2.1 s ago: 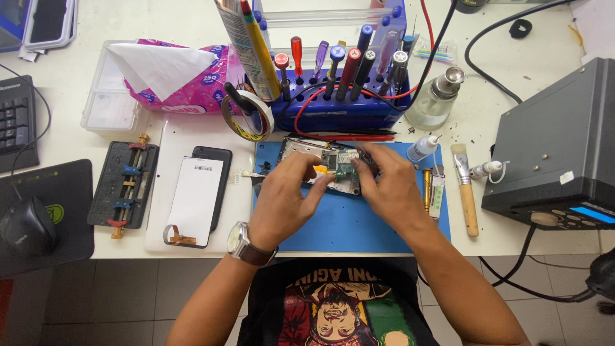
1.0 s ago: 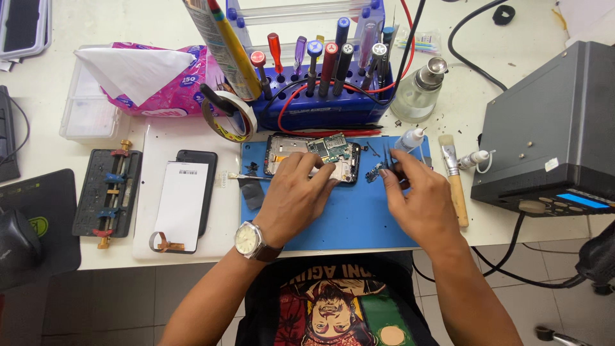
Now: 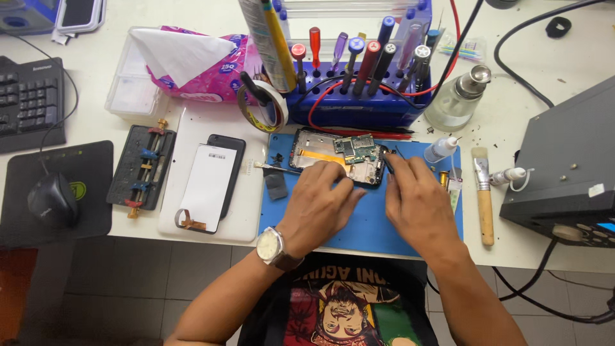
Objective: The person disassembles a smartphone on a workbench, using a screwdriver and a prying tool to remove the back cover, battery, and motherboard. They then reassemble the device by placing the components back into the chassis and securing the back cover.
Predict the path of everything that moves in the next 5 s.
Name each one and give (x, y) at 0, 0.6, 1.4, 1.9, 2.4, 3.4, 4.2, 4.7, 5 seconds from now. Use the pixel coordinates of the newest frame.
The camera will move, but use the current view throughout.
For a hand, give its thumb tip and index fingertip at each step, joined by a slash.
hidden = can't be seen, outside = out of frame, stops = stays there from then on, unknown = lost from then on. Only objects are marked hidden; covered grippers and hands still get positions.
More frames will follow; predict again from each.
black phone mid-frame chassis: (336, 158) (328, 157) (337, 148) (342, 156) (333, 172) (360, 211) (359, 218) stops
blue metal tweezers: (390, 166) (357, 176) (380, 169) (386, 178) (386, 185) (395, 196) (345, 210) (331, 225) (332, 224)
left hand: (362, 188)/(346, 192) (299, 173)/(297, 164) (298, 146)/(296, 127) (308, 166)/(297, 151) (304, 165)/(292, 161) (320, 214)/(318, 180) (325, 247)/(319, 191) (319, 242)/(318, 192) (321, 241)/(319, 193)
right hand: (391, 175)/(387, 154) (352, 183)/(359, 175) (377, 160)/(380, 157) (377, 170)/(378, 170) (375, 183)/(374, 181) (388, 197)/(383, 194) (349, 216)/(346, 208) (332, 226)/(337, 223) (333, 226)/(339, 225)

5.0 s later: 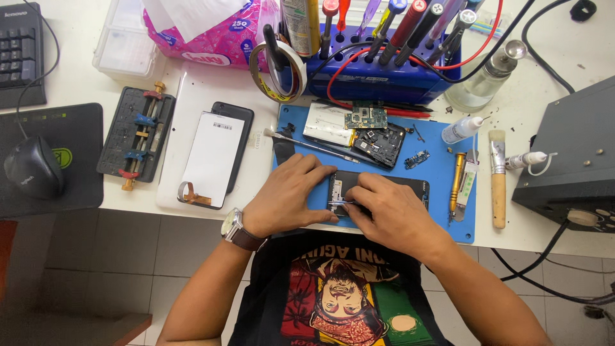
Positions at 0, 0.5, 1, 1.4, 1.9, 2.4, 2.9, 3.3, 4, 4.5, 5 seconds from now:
blue metal tweezers: (347, 203) (346, 200) (346, 195) (348, 184) (347, 181) (348, 181) (349, 181) (347, 182) (347, 190) (347, 188) (347, 184)
right hand: (348, 205)/(355, 204) (347, 203)/(354, 202) (346, 196)/(356, 198) (348, 185)/(354, 185) (350, 182)/(354, 180) (349, 182)/(354, 182) (353, 182)/(351, 179) (350, 182)/(354, 183) (350, 185)/(358, 189) stops

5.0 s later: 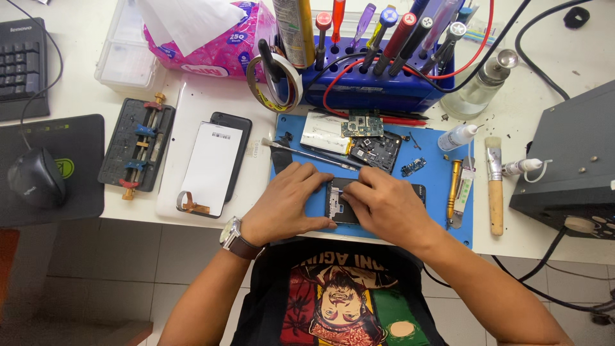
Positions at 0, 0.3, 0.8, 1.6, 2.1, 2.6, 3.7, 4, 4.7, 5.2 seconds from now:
blue metal tweezers: (346, 192) (343, 183) (342, 185) (351, 178) (361, 174) (376, 181) (373, 181) (372, 180) (366, 176) (365, 179)
left hand: (333, 225)/(333, 177) (334, 226)/(332, 176) (334, 226)/(331, 176) (333, 223)/(330, 176) (338, 218)/(339, 202) stops
right hand: (347, 192)/(354, 197) (347, 187)/(352, 190) (345, 187)/(351, 191) (353, 181)/(356, 181) (362, 178)/(365, 179) (378, 182)/(380, 179) (374, 182)/(376, 178) (374, 182)/(377, 178) (369, 178)/(372, 175) (368, 180)/(370, 176)

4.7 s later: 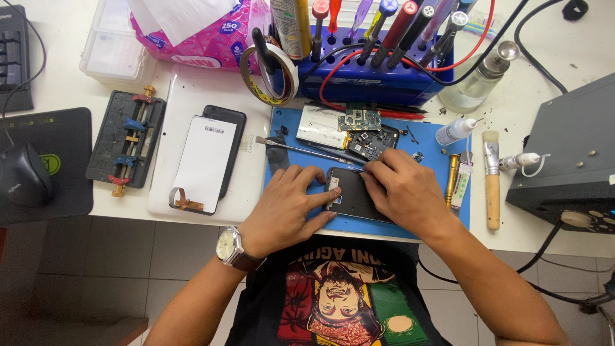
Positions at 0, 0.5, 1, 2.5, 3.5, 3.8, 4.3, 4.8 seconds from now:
blue metal tweezers: (363, 171) (363, 174) (362, 173) (354, 172) (349, 171) stops
right hand: (367, 173)/(370, 170) (366, 176)/(367, 171) (366, 174)/(367, 171) (357, 175)/(360, 171) (352, 173)/(355, 170) stops

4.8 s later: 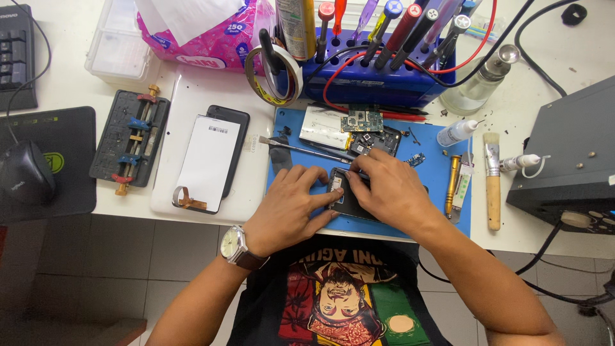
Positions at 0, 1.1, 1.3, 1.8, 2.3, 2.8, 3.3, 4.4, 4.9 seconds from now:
blue metal tweezers: (350, 171) (350, 171) (347, 178) (349, 185) (348, 183) (348, 185) (349, 187) (347, 194) (345, 200)
left hand: (337, 213)/(339, 197) (336, 212)/(339, 196) (336, 212)/(340, 196) (337, 212)/(339, 196) (336, 212)/(340, 195) (337, 212)/(339, 195) (336, 213)/(338, 190) (335, 217)/(337, 146) (334, 215)/(332, 138)
right hand: (354, 174)/(355, 173) (351, 176)/(353, 173) (350, 179)/(353, 176) (354, 185)/(352, 182) (352, 185)/(352, 183) (352, 185)/(354, 187) (352, 188)/(354, 189) (347, 194)/(358, 203) (346, 199)/(356, 204)

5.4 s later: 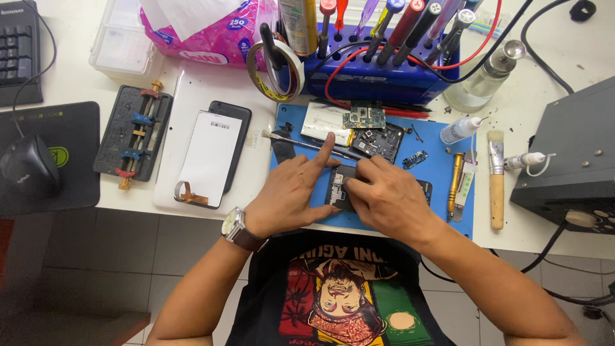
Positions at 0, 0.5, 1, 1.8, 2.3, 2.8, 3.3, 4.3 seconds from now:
blue metal tweezers: (346, 185) (348, 184) (344, 189) (343, 186) (347, 176) (346, 175) (355, 178) (370, 172)
left hand: (334, 210)/(330, 132) (334, 210)/(331, 131) (332, 210)/(329, 131) (333, 210)/(327, 131) (334, 209)/(327, 130) (335, 209)/(329, 131) (336, 210)/(332, 132) (343, 184)/(341, 150)
right hand: (349, 187)/(357, 193) (352, 185)/(360, 192) (348, 189)/(356, 193) (344, 189)/(354, 192) (351, 180)/(358, 182) (350, 177)/(359, 179) (358, 178)/(358, 177) (364, 175)/(359, 170)

